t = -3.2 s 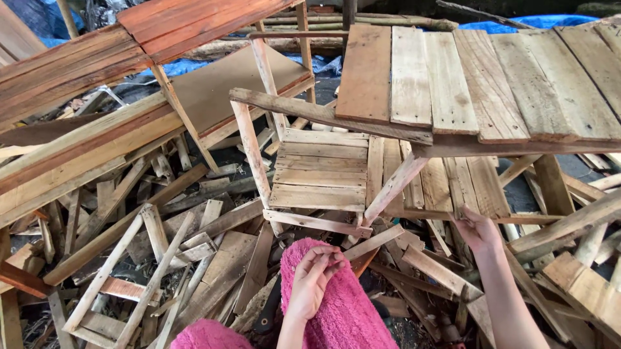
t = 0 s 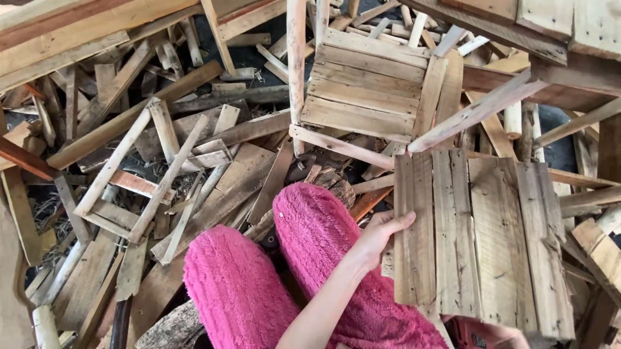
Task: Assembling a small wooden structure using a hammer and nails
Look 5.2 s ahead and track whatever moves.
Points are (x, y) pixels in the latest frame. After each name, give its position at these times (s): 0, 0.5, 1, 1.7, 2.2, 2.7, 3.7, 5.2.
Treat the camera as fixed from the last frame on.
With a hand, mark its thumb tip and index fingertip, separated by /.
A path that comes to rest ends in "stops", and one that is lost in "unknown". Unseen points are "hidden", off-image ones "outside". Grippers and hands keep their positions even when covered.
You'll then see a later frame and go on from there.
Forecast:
small slatted wooden panel: (480, 239) (489, 231) (535, 150) (513, 145) (520, 133) (505, 127) (490, 127) (487, 127)
left hand: (413, 218)/(412, 225) (419, 235)/(417, 220) (391, 224)/(398, 221) (386, 223)/(395, 220) (384, 222)/(393, 220) (384, 222)/(394, 219) (377, 220)/(386, 218) (381, 226)/(388, 224)
right hand: outside/(456, 326) (475, 284)/(460, 281) (503, 176)/(502, 176) (494, 153)/(492, 153) (493, 151)/(493, 148) (485, 144)/(482, 143) (460, 145)/(449, 158) (430, 146)/(414, 158)

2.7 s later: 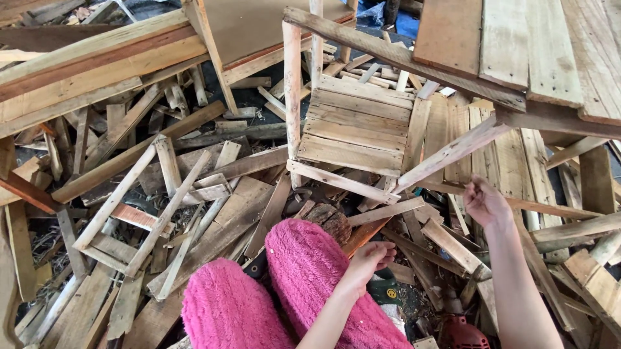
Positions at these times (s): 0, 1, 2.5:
small slatted wooden panel: (493, 160) (480, 160) (476, 160)
right hand: (476, 176)/(473, 175) (454, 177)/(444, 189) (425, 178)/(411, 188)

